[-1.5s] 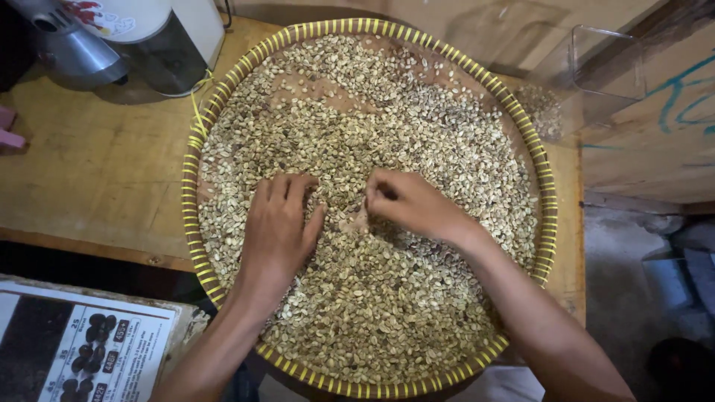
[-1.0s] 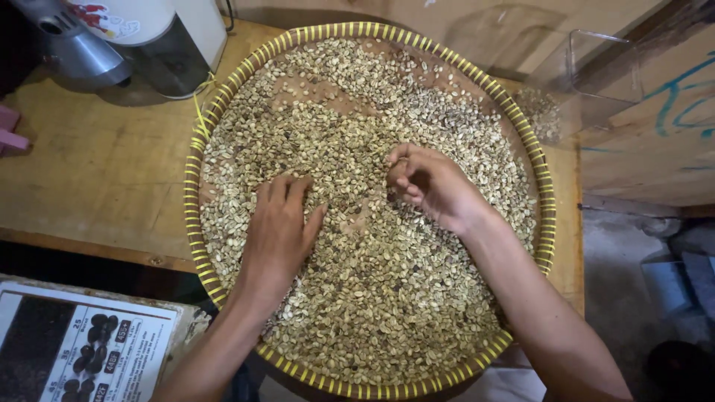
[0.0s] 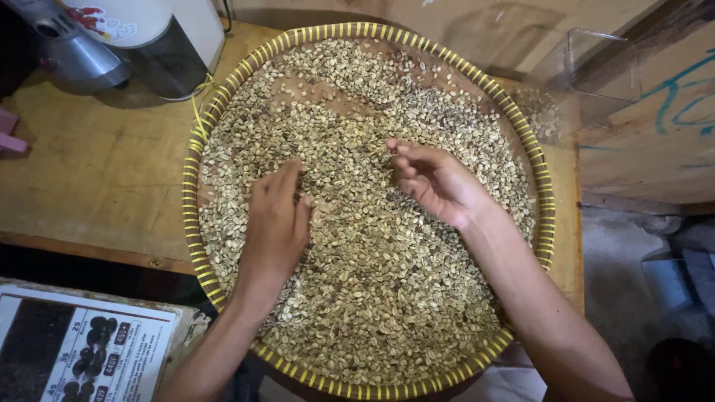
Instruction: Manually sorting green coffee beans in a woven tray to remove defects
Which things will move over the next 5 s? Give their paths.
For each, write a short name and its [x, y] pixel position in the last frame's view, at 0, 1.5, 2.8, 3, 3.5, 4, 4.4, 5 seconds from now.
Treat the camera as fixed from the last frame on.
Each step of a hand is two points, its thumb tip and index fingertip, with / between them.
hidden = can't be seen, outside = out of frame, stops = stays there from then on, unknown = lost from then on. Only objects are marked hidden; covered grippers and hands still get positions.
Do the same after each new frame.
left hand: [302, 204]/[302, 163] [300, 204]/[313, 189] [344, 229]/[365, 220] [360, 244]/[385, 238] [332, 210]/[337, 195] [318, 211]/[327, 198] [373, 258]/[369, 233] [345, 220]/[347, 211]
right hand: [403, 151]/[386, 143] [401, 141]/[404, 125] [393, 183]/[384, 186] [394, 189]/[385, 190] [376, 263]/[364, 221] [385, 201]/[384, 189] [391, 210]/[386, 201] [382, 206]/[378, 194]

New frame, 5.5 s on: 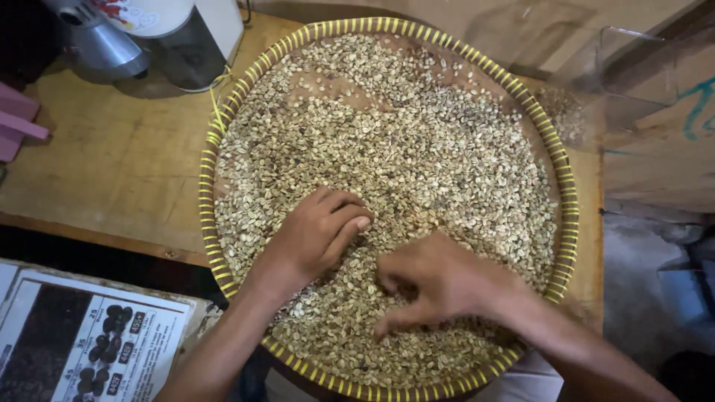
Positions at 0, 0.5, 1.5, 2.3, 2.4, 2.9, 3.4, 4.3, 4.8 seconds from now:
left hand: [366, 222]/[365, 213] [383, 327]/[373, 210] [378, 317]/[377, 196] [384, 280]/[383, 194] [373, 252]/[380, 196] [378, 232]/[391, 213] [382, 273]/[387, 266] [404, 290]/[398, 277] [386, 272]/[385, 268]
right hand: [380, 332]/[397, 295] [374, 227]/[405, 220] [391, 240]/[423, 225] [407, 222]/[431, 199] [403, 250]/[423, 213] [420, 239]/[426, 229] [422, 266]/[415, 260] [462, 237]/[453, 233] [454, 254]/[445, 245]

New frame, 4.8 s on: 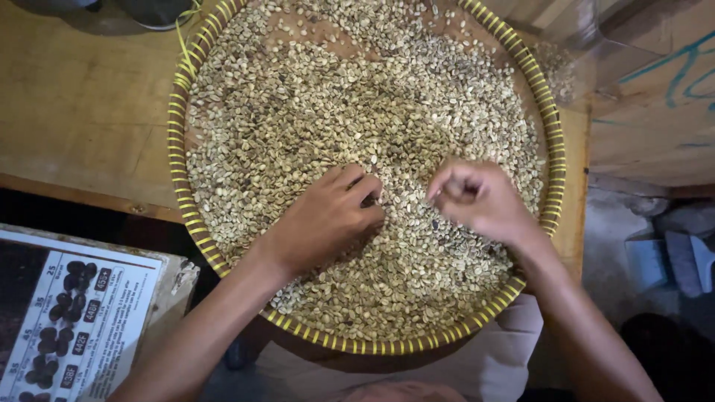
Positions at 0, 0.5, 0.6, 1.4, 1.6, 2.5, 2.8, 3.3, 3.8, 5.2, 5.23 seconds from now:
left hand: [372, 225]/[371, 221] [358, 185]/[369, 183] [360, 190]/[375, 191] [364, 194]/[372, 190] [367, 198]/[383, 192] [354, 188]/[374, 178] [386, 219]/[386, 192] [369, 195]/[378, 188] [370, 197]/[376, 191] [372, 211]/[382, 205] [373, 212]/[381, 206]
right hand: [442, 206]/[434, 196] [416, 202]/[401, 193] [413, 218]/[398, 213] [441, 181]/[429, 175] [439, 186]/[429, 174] [427, 209]/[399, 208] [437, 188]/[425, 174] [425, 212]/[420, 203] [416, 225]/[406, 214] [442, 192]/[429, 207] [441, 193]/[428, 207]

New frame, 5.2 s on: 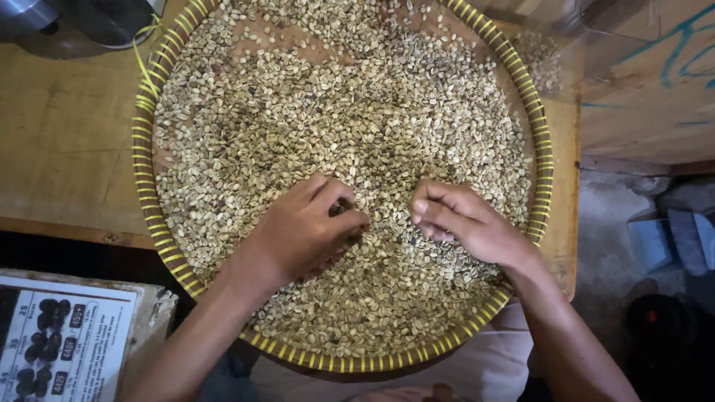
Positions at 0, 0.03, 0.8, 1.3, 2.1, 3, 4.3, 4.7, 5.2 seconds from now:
left hand: [351, 228]/[360, 221] [351, 229]/[359, 223] [360, 230]/[359, 228] [354, 204]/[342, 197] [351, 202]/[335, 192] [326, 192]/[320, 187] stops
right hand: [420, 206]/[408, 221] [420, 207]/[407, 222] [402, 229]/[406, 234] [396, 258]/[389, 240] [436, 175]/[430, 197] [346, 257]/[345, 249] [343, 268]/[334, 263] [350, 269]/[335, 257] [347, 270]/[340, 265]

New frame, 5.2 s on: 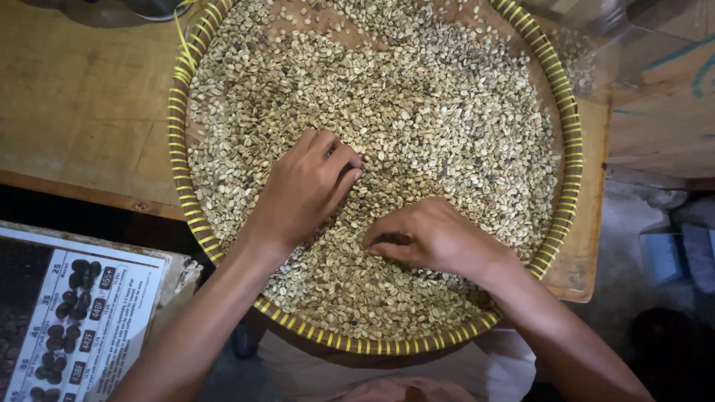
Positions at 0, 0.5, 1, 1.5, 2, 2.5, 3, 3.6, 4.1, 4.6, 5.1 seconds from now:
left hand: [356, 174]/[350, 172] [358, 174]/[352, 170] [357, 173]/[353, 168] [369, 197]/[362, 178] [386, 236]/[379, 175] [356, 172]/[358, 163] [353, 170]/[356, 169] [373, 206]/[365, 173] [362, 188]/[364, 175] stops
right hand: [372, 251]/[365, 246] [407, 194]/[394, 207] [416, 171]/[381, 186] [391, 235]/[396, 218] [414, 187]/[417, 173] [393, 230]/[377, 229] [412, 207]/[389, 199] [411, 207]/[400, 198] [407, 222]/[392, 220] [420, 208]/[399, 198] [406, 208]/[387, 191]

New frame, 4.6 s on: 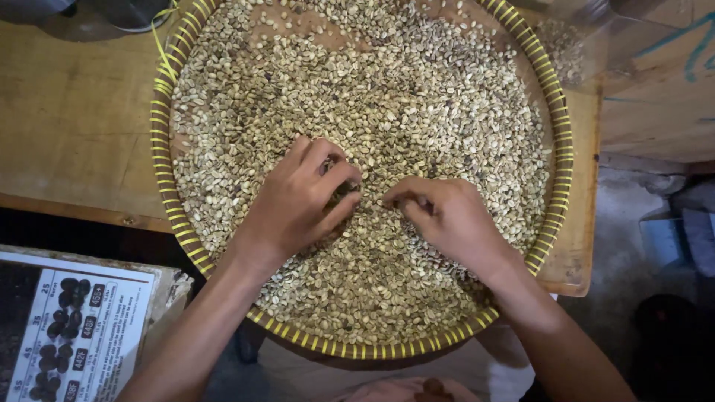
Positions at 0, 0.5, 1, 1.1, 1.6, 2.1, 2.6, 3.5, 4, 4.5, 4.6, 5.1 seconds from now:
left hand: [357, 194]/[351, 183] [354, 193]/[354, 182] [346, 195]/[356, 192] [349, 197]/[356, 194] [339, 191]/[346, 187] [338, 187]/[346, 183] [341, 184]/[347, 181] [346, 185]/[349, 184] [359, 202]/[356, 179] [338, 176]/[348, 177] stops
right hand: [408, 212]/[387, 203] [394, 212]/[374, 196] [397, 214]/[374, 209] [391, 216]/[371, 211] [371, 217]/[367, 211] [369, 211]/[375, 214] [383, 203]/[379, 197] [396, 197]/[405, 190] [398, 204]/[410, 195] [405, 201]/[401, 193] [404, 210]/[398, 201] [364, 255]/[356, 250]

